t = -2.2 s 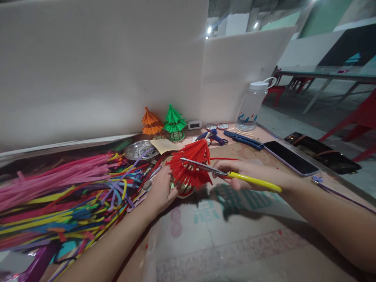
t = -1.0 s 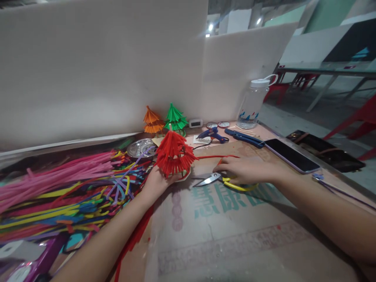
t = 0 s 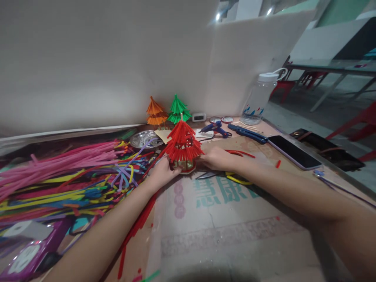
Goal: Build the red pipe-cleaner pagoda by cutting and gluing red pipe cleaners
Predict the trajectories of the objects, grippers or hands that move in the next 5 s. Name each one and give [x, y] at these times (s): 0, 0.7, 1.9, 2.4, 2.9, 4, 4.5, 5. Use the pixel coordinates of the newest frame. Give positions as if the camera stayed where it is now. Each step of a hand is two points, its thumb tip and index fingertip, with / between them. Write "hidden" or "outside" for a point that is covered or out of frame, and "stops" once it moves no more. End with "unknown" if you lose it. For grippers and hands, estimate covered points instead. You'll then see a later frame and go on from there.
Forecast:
red pipe-cleaner pagoda: [183, 146] [182, 150] [190, 152] [183, 149] stops
short red pipe-cleaner piece: [278, 164] [278, 164] [278, 164] [278, 164] [275, 152] [196, 128] hidden hidden
left hand: [182, 165]/[183, 154] [183, 166]/[182, 159] [189, 172]/[187, 161] [187, 167]/[183, 161] [185, 172]/[184, 157] [198, 130]/[193, 119] [169, 121]/[170, 124] [167, 121]/[170, 132]

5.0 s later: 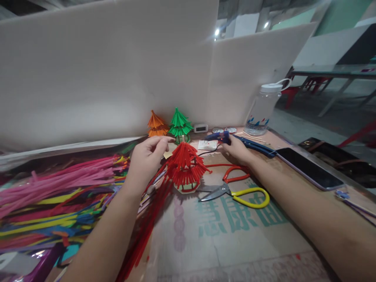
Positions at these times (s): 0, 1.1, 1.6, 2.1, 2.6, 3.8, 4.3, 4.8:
blue hot glue gun: [222, 138] [225, 170] [219, 175] [219, 175] [219, 179] [224, 179] stops
left hand: [165, 139]/[168, 151] [181, 146]/[180, 149] [182, 147]/[180, 151] [181, 146]/[179, 151] [181, 147]/[179, 151] [184, 149]/[181, 154] [184, 149]/[182, 153] [181, 147]/[178, 151]
right hand: [221, 144]/[220, 138] [220, 181]/[222, 178] [214, 183]/[218, 182] [213, 183]/[209, 172] stops

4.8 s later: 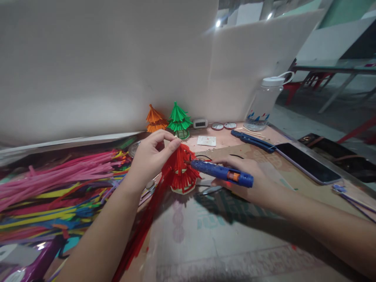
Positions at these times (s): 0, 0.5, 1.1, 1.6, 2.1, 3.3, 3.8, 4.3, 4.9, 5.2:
blue hot glue gun: [222, 172] [223, 172] [238, 144] [221, 133] [218, 136] stops
left hand: [180, 141]/[177, 145] [181, 142]/[179, 146] [180, 141]/[178, 146] [147, 133]/[156, 123] [168, 137]/[180, 128] [184, 153]/[180, 158] [169, 137]/[169, 127] [176, 141]/[176, 142] [183, 163]/[180, 140] [183, 162]/[183, 143]
right hand: [212, 180]/[208, 167] [213, 179]/[207, 166] [223, 153]/[229, 146] [219, 139]/[222, 137] [226, 131]/[229, 124] [190, 167]/[191, 174] [188, 168]/[192, 174] [191, 179]/[196, 185] [188, 179]/[192, 184] [187, 177]/[190, 182]

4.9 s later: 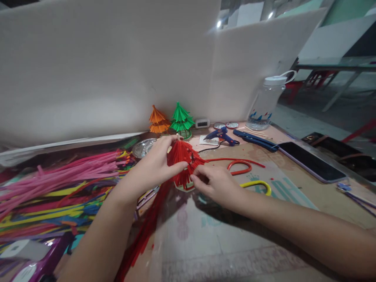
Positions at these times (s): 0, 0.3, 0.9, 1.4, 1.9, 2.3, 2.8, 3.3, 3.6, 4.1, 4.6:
red pipe-cleaner pagoda: [185, 164] [185, 164] [186, 164] [187, 163] [185, 165] [185, 164] [183, 164] [190, 159] [193, 161] [194, 162] [195, 165]
scissors with yellow and red handles: [238, 182] [238, 182] [238, 182] [238, 182] [238, 182] [238, 182] [229, 182] [239, 182] [248, 181] [234, 176] [231, 177]
left hand: [187, 162]/[184, 140] [186, 161]/[186, 142] [185, 155]/[186, 147] [184, 152]/[184, 148] [185, 152]/[186, 146] [179, 171]/[177, 141] [180, 190]/[182, 171] [182, 174]/[187, 169] [177, 174]/[186, 165] [178, 174]/[183, 172] [178, 176]/[186, 169]
right hand: [192, 177]/[196, 183] [191, 175]/[194, 181] [189, 171]/[191, 176] [188, 173]/[188, 173] [187, 173]/[189, 175] [215, 166]/[211, 164] [241, 183]/[224, 177] unknown

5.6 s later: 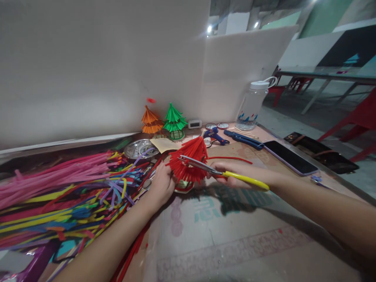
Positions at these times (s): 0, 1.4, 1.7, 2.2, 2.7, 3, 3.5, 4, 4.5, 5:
red pipe-cleaner pagoda: [189, 163] [179, 160] [180, 160] [182, 159] [180, 159] [180, 160] [182, 159] stops
scissors with yellow and red handles: [220, 173] [224, 186] [224, 186] [230, 189] [236, 193] [226, 169] [212, 160] stops
left hand: [172, 175]/[179, 171] [174, 175]/[176, 170] [175, 175]/[178, 168] [173, 181]/[178, 167] [179, 164]/[171, 138] [176, 162]/[178, 135] [177, 160]/[180, 140] [174, 159]/[181, 143] stops
right hand: [220, 187]/[210, 180] [204, 167]/[203, 167] [217, 184]/[223, 187] unknown

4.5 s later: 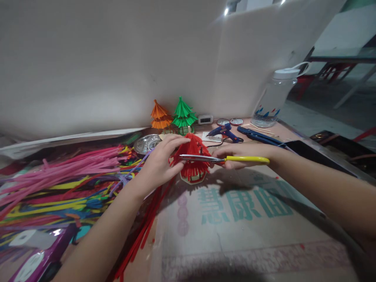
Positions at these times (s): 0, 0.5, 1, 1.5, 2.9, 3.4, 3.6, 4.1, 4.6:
scissors with yellow and red handles: [221, 160] [221, 161] [240, 200] [232, 200] stops
long red pipe cleaner: [232, 164] [232, 164] [232, 164] [232, 164] [232, 164] [232, 164] [232, 164] [223, 158] [256, 157]
left hand: [182, 159]/[191, 142] [181, 158]/[191, 141] [191, 166]/[189, 137] [190, 165]/[182, 133] [183, 154]/[187, 137] [170, 144]/[174, 139] [186, 154]/[181, 136] [157, 139]/[159, 151] [161, 142]/[159, 149]
right hand: [221, 170]/[214, 168] [219, 173]/[213, 168] [248, 219]/[229, 201] [242, 208]/[231, 195] [213, 153]/[206, 142] [214, 160]/[210, 162] [222, 149]/[221, 151] [225, 158]/[224, 154] [233, 129]/[236, 134]

